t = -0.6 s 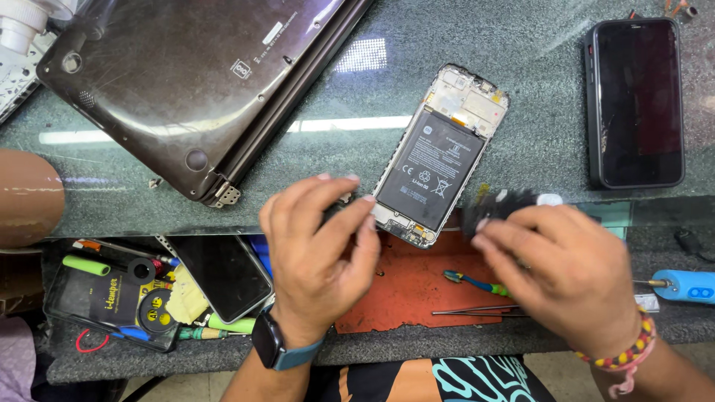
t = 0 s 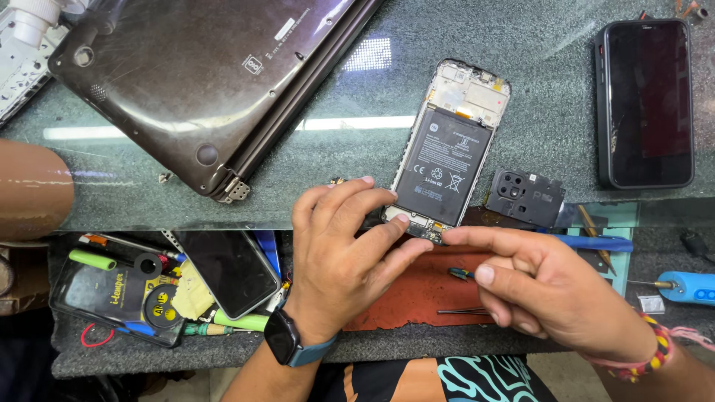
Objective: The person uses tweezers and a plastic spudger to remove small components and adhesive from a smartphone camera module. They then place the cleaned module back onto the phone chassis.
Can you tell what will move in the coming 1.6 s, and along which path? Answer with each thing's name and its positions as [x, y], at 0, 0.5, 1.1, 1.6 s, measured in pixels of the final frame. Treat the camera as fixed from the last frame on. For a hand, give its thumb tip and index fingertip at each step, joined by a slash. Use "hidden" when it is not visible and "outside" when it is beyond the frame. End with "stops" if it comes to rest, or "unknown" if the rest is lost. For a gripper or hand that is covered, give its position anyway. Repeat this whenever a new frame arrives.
opened smartphone chassis with exposed battery: [450, 152] [446, 150] [442, 147] [434, 144]
right hand: [479, 272]/[450, 242] [497, 253]/[455, 241] [452, 248]/[456, 231] [453, 250]/[471, 236]

